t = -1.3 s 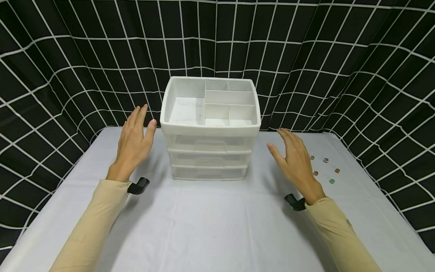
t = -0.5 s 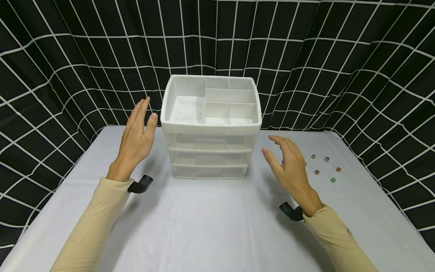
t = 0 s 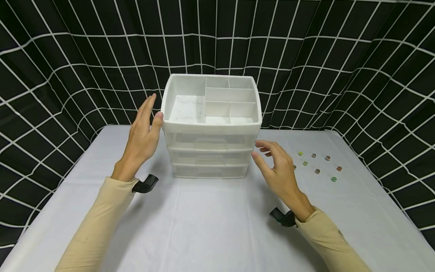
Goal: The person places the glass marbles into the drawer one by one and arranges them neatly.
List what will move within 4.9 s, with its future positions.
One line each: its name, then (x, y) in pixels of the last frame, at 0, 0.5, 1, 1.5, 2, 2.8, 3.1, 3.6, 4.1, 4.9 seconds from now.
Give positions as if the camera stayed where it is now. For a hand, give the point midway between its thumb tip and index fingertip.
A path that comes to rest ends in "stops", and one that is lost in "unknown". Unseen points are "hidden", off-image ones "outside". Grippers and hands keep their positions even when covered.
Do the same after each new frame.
left hand: (162, 103) (170, 103) (173, 102) (174, 103) (174, 103) (171, 103) stops
right hand: (259, 148) (245, 151) (233, 149) (221, 149) (216, 147) (214, 144) (215, 144) (215, 149) (216, 153) (216, 158)

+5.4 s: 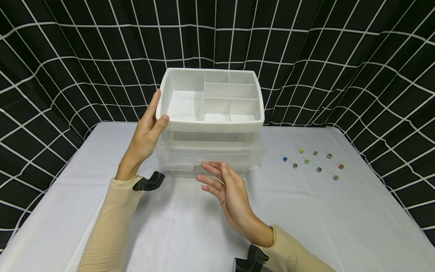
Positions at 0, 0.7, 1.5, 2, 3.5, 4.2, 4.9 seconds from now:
right hand: (218, 163) (219, 169) (219, 171) (218, 172) (246, 160) (284, 141) (289, 136)

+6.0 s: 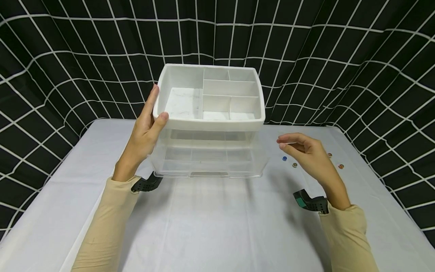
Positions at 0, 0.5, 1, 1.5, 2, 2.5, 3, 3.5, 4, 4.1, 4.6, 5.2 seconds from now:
amber glass marble: (294, 165) (294, 165) (294, 165) hidden hidden hidden (294, 165) (294, 164) (293, 159) (292, 158) (288, 152) (286, 146)
right hand: (283, 142) (287, 144) (289, 149) (291, 155) (295, 159) (296, 164) (296, 165) (295, 163) (294, 160) (294, 159) (291, 152) (287, 147)

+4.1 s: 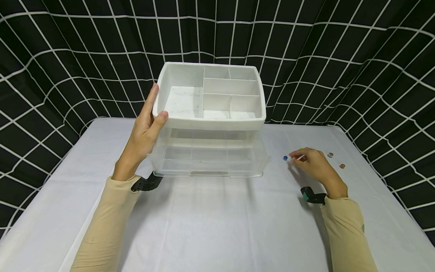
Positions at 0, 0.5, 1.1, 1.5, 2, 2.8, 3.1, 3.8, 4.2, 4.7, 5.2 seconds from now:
amber glass marble: (293, 158) (289, 152) (287, 146) (284, 144) (283, 142) (279, 141) (276, 142) (259, 143) (245, 142) (234, 144) (231, 150)
right hand: (295, 158) (291, 152) (288, 146) (287, 145) (285, 143) (283, 144) (280, 144) (262, 144) (248, 145) (238, 145) (235, 152)

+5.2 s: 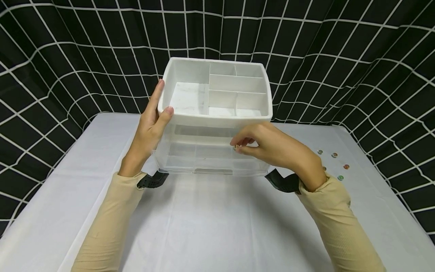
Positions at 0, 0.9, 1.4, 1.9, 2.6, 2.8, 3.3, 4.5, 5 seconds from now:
amber glass marble: (236, 148) (225, 153) (219, 156) (219, 156) (219, 156) (219, 156) hidden hidden hidden
right hand: (240, 151) (238, 150) (244, 145) (259, 144) (273, 142) (277, 141) (282, 140) (288, 141) (290, 146)

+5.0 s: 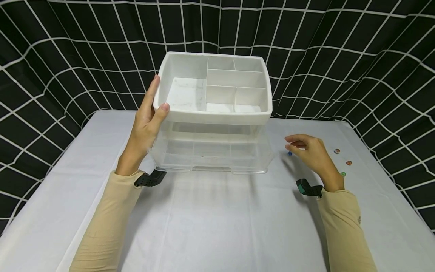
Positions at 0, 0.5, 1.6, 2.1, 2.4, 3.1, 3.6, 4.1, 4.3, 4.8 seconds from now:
blue glass marble: (290, 153) (290, 153) (289, 153) (289, 155) (289, 153) (288, 148) (286, 145) (285, 141) (284, 139) (282, 138)
right hand: (291, 143) (293, 147) (292, 154) (292, 155) (292, 154) (291, 148) (289, 145) (287, 142) stops

